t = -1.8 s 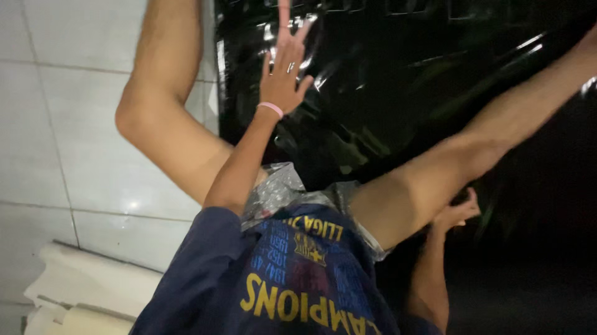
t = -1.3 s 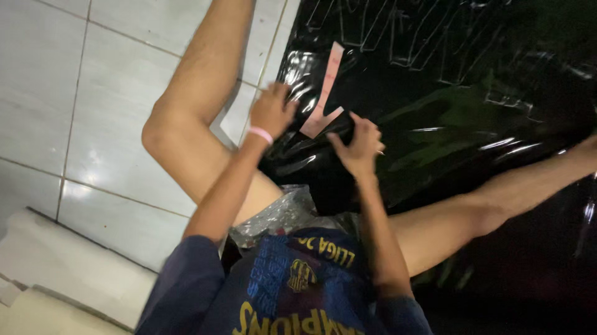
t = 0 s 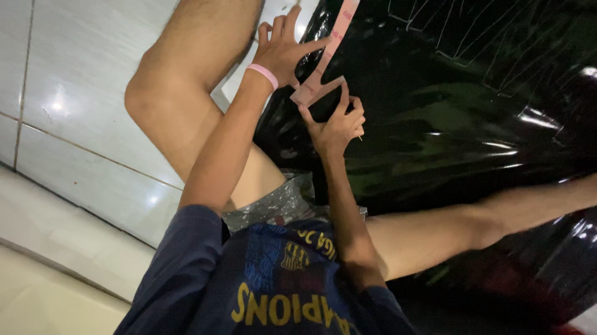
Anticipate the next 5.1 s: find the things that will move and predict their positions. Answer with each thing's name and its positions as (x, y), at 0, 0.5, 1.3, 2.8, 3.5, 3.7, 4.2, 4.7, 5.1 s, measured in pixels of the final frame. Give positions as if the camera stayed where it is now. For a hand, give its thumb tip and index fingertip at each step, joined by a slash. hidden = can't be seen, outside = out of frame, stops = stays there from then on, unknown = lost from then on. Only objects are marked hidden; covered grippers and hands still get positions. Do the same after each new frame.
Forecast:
pink paper pattern template: (323, 67) (324, 64) (323, 64) (331, 55) (336, 50) (336, 53) (337, 47) (337, 41) (334, 47)
thin silver marking pen: (360, 138) (360, 137) (361, 137) hidden hidden hidden outside (368, 3) (362, 39)
left hand: (293, 87)/(329, 41) (293, 90)/(328, 39) (293, 90)/(326, 38) (309, 101)/(341, 69) (308, 104)/(341, 70) (310, 105)/(343, 71) (310, 97)/(345, 60) (334, 80)/(331, 51) (313, 78)/(322, 57)
right hand: (300, 109)/(344, 85) (299, 110)/(344, 84) (301, 109)/(344, 84) (319, 92)/(305, 91) (318, 94)/(314, 93) (315, 98)/(314, 102) outside (384, 7)/(379, 2) (337, 102)/(325, 96)

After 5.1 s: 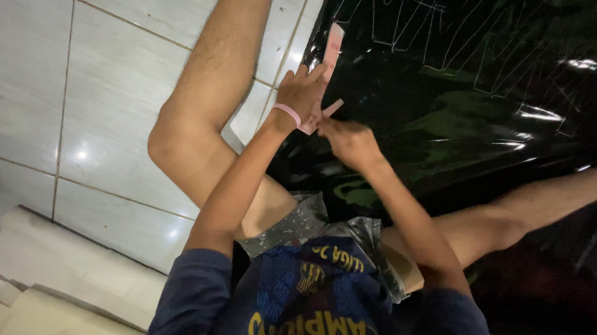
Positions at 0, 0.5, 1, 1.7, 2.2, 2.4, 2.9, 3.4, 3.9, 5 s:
pink paper pattern template: (327, 74) (324, 76) (323, 77) (323, 78) (303, 78) (321, 85) (365, 104) (354, 86) stops
thin silver marking pen: (351, 65) (350, 100) (347, 107) (303, 130) (377, 158) (390, 157) (399, 159) (404, 128) stops
left hand: (312, 104)/(318, 84) (329, 104)/(334, 95) (324, 102)/(333, 95) (308, 109)/(333, 94) (310, 123)/(329, 112) (339, 119)/(334, 102) (316, 72)/(318, 56) (321, 79)/(332, 69) (319, 77)/(336, 66) (345, 86)/(357, 62)
right hand: (337, 123)/(325, 120) (365, 110)/(356, 99) (362, 116)/(356, 108) (314, 144)/(306, 137) (392, 168)/(385, 162) (404, 166)/(396, 162) (345, 143)/(374, 112) (340, 128)/(361, 85) (340, 130)/(358, 89) (342, 129)/(358, 89)

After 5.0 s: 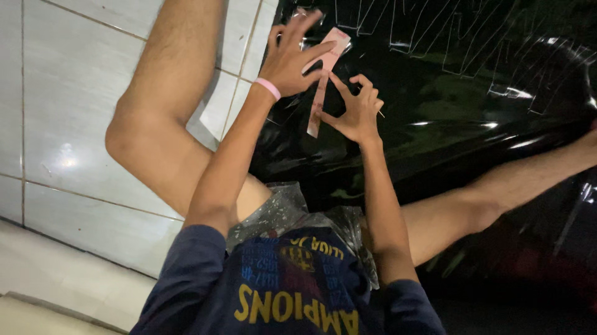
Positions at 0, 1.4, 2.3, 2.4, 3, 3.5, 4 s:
pink paper pattern template: (325, 75) (326, 75) (333, 73) (333, 73) (330, 83) (328, 83) (326, 63)
left hand: (318, 75)/(327, 49) (315, 118)/(327, 53) (353, 113)/(352, 89) (342, 111)/(350, 87) (326, 115)/(351, 87) (322, 117)/(351, 81) (326, 103)/(340, 78)
right hand: (317, 118)/(331, 77) (320, 118)/(338, 75) (324, 118)/(313, 117) (327, 116)/(319, 114) (323, 74)/(313, 68) (315, 67)/(311, 67) (337, 57)/(326, 51)

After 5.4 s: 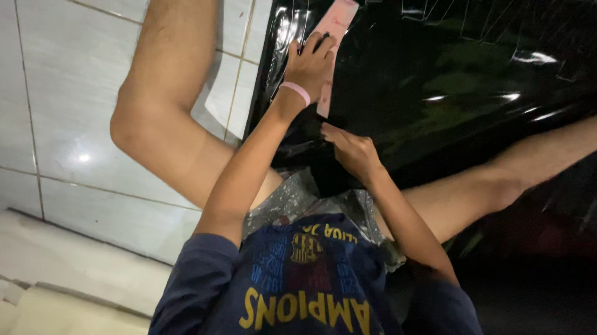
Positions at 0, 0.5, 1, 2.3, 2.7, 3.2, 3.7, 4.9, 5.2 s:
pink paper pattern template: (331, 56) (315, 41) (266, 33) (360, 68) (349, 71) (350, 75) (351, 74) (351, 73) (358, 45)
thin silver marking pen: (322, 127) (371, 129) (384, 117) (382, 146) (389, 142) (391, 144) (391, 143) (394, 142) (438, 98)
left hand: (323, 85)/(326, 59) (295, 49)/(299, 36) (267, 39)/(242, 12) (337, 95)/(343, 39) (334, 104)/(350, 45) (336, 109)/(351, 48) (334, 111)/(351, 45) (334, 103)/(353, 43) (355, 92)/(364, 52)
right hand: (340, 140)/(329, 131) (386, 140)/(379, 134) (401, 130)/(393, 123) (334, 116)/(377, 94) (333, 120)/(373, 90) (333, 125)/(372, 95) (334, 121)/(374, 93) (343, 120)/(376, 92) (406, 91)/(426, 79)

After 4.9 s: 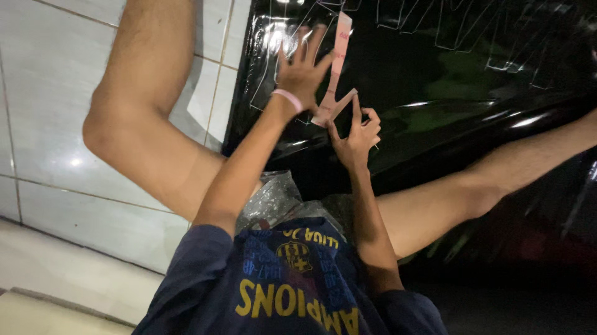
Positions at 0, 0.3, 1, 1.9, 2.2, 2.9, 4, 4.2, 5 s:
pink paper pattern template: (334, 79) (340, 52) (339, 72) (337, 60) (337, 60) (335, 68) (333, 72) (333, 74) (362, 83)
thin silver marking pen: (377, 147) (417, 104) hidden (344, 10) (359, 25) (359, 92) (313, 126) (325, 133) (379, 131)
left hand: (318, 109)/(335, 50) (339, 97)/(346, 59) (362, 92)/(354, 77) (333, 95)/(354, 66) (349, 95)/(340, 70) (344, 94)/(348, 84) (327, 100)/(348, 90) (333, 98)/(347, 89) (314, 92)/(318, 73)
right hand: (327, 125)/(358, 97) (387, 97)/(406, 86) (336, 95)/(330, 95) (366, 8)/(355, 8) (376, 23)/(366, 19) (379, 102)/(368, 92) (332, 143)/(321, 132) (337, 148)/(329, 139) (399, 144)/(391, 140)

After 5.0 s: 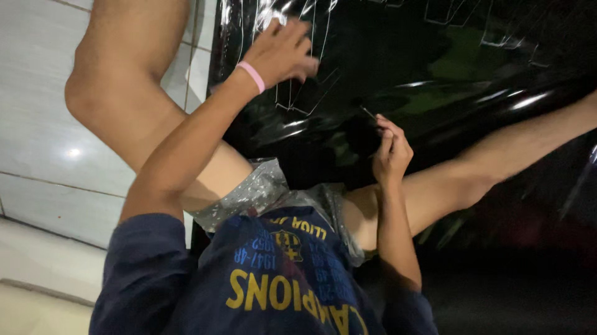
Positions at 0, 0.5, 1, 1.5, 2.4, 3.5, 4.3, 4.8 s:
pink paper pattern template: (352, 63) (372, 69) (352, 57) (352, 57) (351, 58) (351, 58) (356, 56) (358, 59)
thin silver marking pen: (369, 114) (408, 128) (402, 110) (404, 108) (404, 108) (405, 109) hidden hidden
left hand: (301, 73)/(305, 52) (325, 46)/(329, 24) (319, 45)/(334, 35) (318, 45)/(333, 35) (318, 46)/(332, 38) (329, 75)/(336, 34) (353, 95)/(373, 73) (352, 103)/(379, 76)
right hand: (390, 128)/(383, 123) (357, 113)/(378, 82) (342, 107)/(356, 72) (340, 108)/(354, 74) (341, 109)/(353, 75) (340, 109)/(353, 75) (371, 85)/(370, 64) (352, 98)/(344, 100)

